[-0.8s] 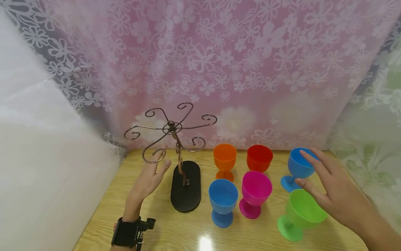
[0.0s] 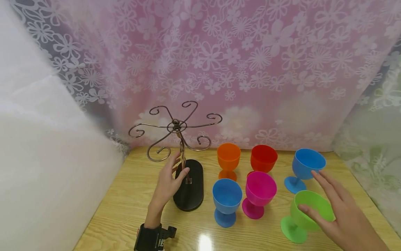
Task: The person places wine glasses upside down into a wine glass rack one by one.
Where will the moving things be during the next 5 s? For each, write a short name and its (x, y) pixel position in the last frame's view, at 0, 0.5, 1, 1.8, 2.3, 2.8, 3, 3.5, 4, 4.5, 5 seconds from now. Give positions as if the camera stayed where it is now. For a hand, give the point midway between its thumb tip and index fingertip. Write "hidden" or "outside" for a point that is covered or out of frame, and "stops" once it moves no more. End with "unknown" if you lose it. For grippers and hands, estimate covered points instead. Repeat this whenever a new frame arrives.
green plastic wine glass: (306, 216) (306, 216) (308, 213) (324, 190) (321, 170) (282, 164) (270, 166) (243, 178) (238, 179) (242, 186) (245, 190)
left hand: (188, 159) (190, 162) (190, 162) (190, 161) (189, 162) (193, 166) (206, 169) (224, 172) (230, 171) (234, 175) (239, 182)
right hand: (307, 188) (310, 196) (309, 202) (339, 186) (340, 169) (303, 170) (291, 173) (262, 184) (257, 186) (260, 190) (253, 203)

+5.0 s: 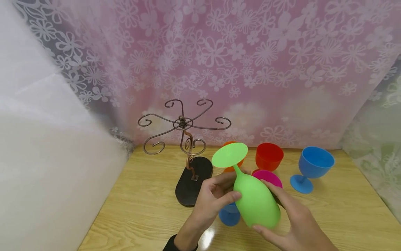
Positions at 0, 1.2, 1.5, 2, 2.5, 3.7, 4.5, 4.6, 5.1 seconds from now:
green plastic wine glass: (250, 191) (227, 165) (222, 163) (210, 165) (206, 171) (207, 172) (203, 171) (200, 171) (186, 172)
left hand: (244, 182) (192, 158) (192, 155) (195, 155) (194, 157) (194, 157) (194, 157) (194, 159) (186, 161)
right hand: (258, 204) (232, 177) (226, 173) (215, 173) (212, 181) (211, 178) (240, 167) (253, 165) (283, 170)

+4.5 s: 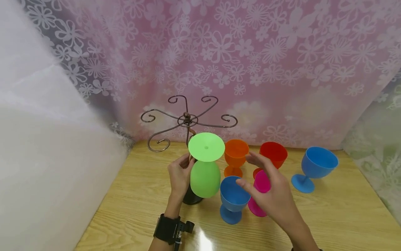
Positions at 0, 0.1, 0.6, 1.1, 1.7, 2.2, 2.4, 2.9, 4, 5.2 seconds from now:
green plastic wine glass: (206, 169) (203, 170) (189, 171) (174, 169) (166, 167) (167, 168) (163, 167) stops
pink plastic wine glass: (263, 192) (263, 192) (263, 192) (263, 192) (267, 189) (272, 190) (280, 182) (290, 166) (277, 166) (270, 181)
left hand: (197, 156) (197, 157) (188, 159) (193, 153) (192, 151) (193, 153) (192, 159) (207, 171) (227, 169) (251, 177)
right hand: (246, 167) (259, 165) (289, 171) (284, 183) (275, 184) (275, 182) (282, 178) (290, 171) (282, 179) (271, 183)

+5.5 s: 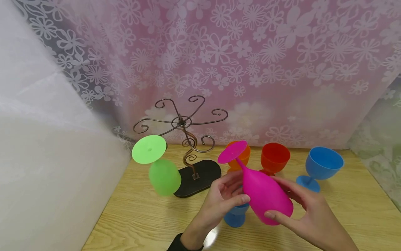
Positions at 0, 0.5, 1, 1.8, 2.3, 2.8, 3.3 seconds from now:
pink plastic wine glass: (260, 190) (264, 180) (261, 175) (240, 164) (225, 164) (213, 170) (219, 174)
left hand: (252, 183) (226, 167) (212, 165) (190, 161) (190, 157) stops
right hand: (269, 192) (275, 185) (272, 181) (251, 170) (234, 169) (222, 175) (226, 182)

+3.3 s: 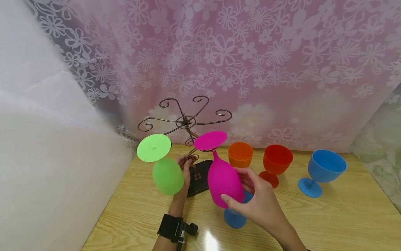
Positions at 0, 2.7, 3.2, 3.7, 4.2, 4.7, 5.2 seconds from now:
pink plastic wine glass: (222, 174) (187, 174) stops
blue plastic wine glass: (237, 208) (239, 202) (245, 197) (255, 180) (261, 169) (250, 173) (249, 176)
right hand: (229, 183) (242, 193) (248, 190) (268, 180) (281, 176) (268, 180) (269, 180)

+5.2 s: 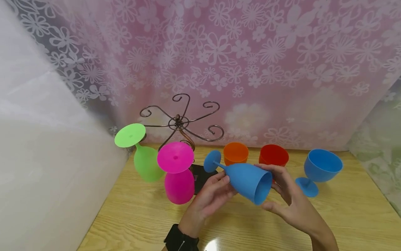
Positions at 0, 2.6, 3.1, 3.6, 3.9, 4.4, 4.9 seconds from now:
metal wine glass rack with black base: (188, 149) (192, 152) stops
green plastic wine glass: (144, 157) (147, 157) (147, 153) (148, 150) (149, 148) stops
pink plastic wine glass: (179, 177) (179, 180) (175, 181) (172, 181) stops
blue plastic wine glass: (242, 179) (242, 164) (230, 169) (224, 176) (224, 174) (219, 171) (218, 172)
left hand: (237, 173) (191, 166) unknown
right hand: (263, 182) (249, 172) (238, 177) (231, 185) (232, 183) (263, 169) (331, 159)

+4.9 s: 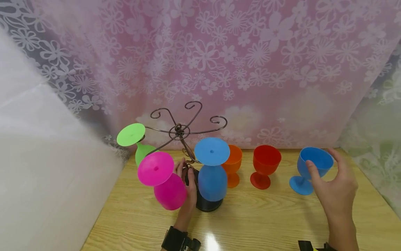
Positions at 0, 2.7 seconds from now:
blue plastic wine glass: (312, 168) (304, 184)
right hand: (320, 156) (315, 174)

